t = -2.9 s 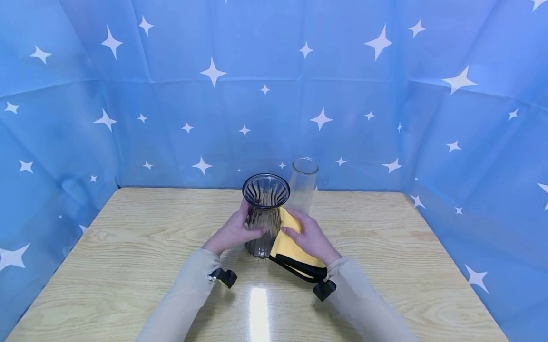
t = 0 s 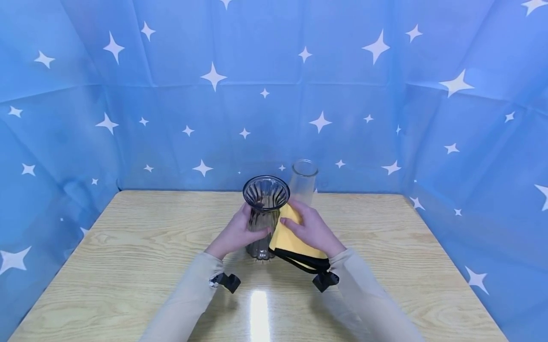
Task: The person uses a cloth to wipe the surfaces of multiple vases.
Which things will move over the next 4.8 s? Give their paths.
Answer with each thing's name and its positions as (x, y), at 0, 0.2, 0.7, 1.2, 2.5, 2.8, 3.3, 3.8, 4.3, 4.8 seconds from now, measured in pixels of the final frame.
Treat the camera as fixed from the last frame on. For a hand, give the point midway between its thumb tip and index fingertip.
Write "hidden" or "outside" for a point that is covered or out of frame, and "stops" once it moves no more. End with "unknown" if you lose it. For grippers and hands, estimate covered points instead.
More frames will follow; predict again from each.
yellow cloth with black trim: (295, 242) (296, 247) (295, 258) (297, 262) (294, 228) (296, 232) (296, 247) (297, 259) (298, 263) (298, 256)
right hand: (289, 208) (290, 216) (291, 233) (290, 240) (296, 191) (292, 196) (289, 215) (290, 231) (290, 238) (289, 229)

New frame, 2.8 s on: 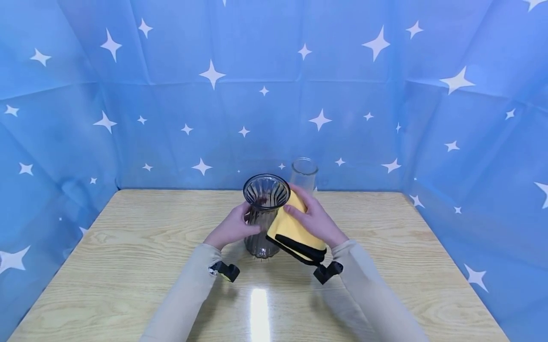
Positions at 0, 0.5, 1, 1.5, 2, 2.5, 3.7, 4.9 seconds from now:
yellow cloth with black trim: (295, 231) (296, 246) (297, 258) (298, 261) (298, 255) (300, 235) (302, 245) (303, 250)
right hand: (292, 194) (289, 214) (290, 229) (289, 236) (289, 227) (290, 204) (290, 219) (293, 222)

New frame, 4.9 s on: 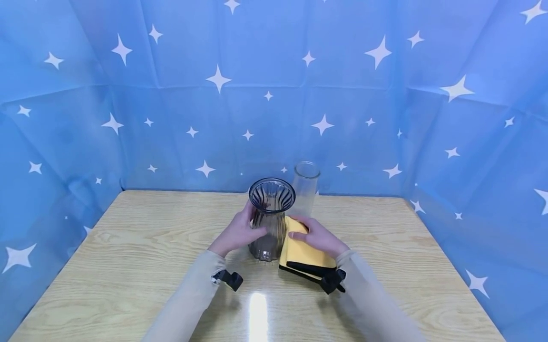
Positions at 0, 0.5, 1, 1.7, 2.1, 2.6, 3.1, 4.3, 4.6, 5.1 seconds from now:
yellow cloth with black trim: (305, 253) (304, 234) (305, 243) (302, 259) (303, 261) (305, 257) (305, 240) (305, 249) (304, 257) (306, 260)
left hand: (273, 211) (273, 215) (272, 215) (271, 215) (277, 220) (282, 215) stops
right hand: (295, 225) (299, 200) (296, 212) (294, 234) (294, 239) (297, 231) (298, 211) (295, 222) (296, 234) (296, 239)

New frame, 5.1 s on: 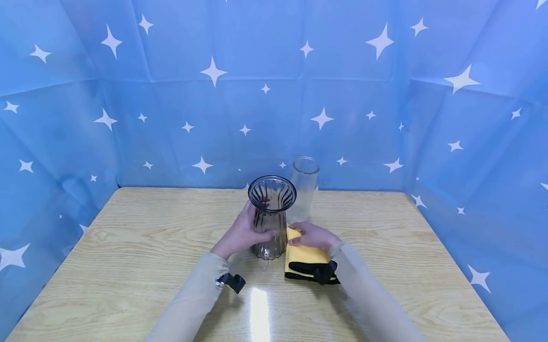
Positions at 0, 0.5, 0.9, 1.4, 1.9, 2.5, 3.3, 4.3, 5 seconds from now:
yellow cloth with black trim: (306, 256) (305, 244) (304, 232) (303, 229) (305, 240) (304, 251) (305, 240) (305, 230) (306, 248)
right hand: (295, 235) (291, 217) (294, 199) (294, 197) (292, 212) (294, 232) (291, 211) (296, 196) (295, 222)

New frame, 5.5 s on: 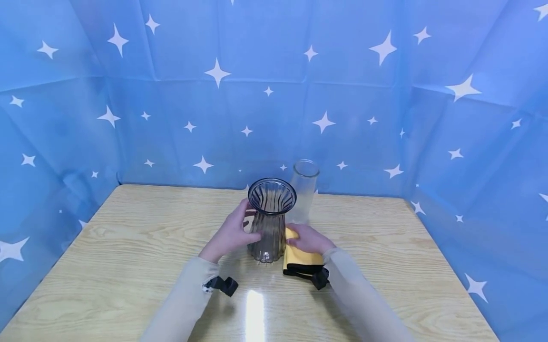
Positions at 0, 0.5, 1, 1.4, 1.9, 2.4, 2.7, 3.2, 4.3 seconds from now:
yellow cloth with black trim: (302, 256) (301, 256) (299, 238) (298, 223) (298, 242) (297, 258) (298, 255) (299, 233) (297, 249)
right hand: (293, 233) (291, 229) (291, 205) (298, 188) (288, 212) (290, 233) (290, 229) (290, 200) (288, 220)

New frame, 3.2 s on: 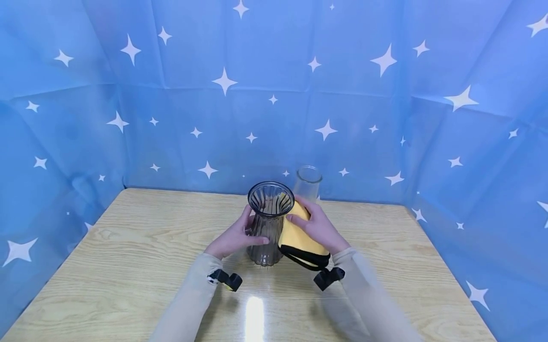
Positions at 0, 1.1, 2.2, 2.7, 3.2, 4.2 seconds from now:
yellow cloth with black trim: (302, 237) (300, 253) (298, 268) (299, 254) (298, 236) (296, 268)
right hand: (293, 205) (291, 224) (291, 241) (292, 218) (296, 197) (291, 239)

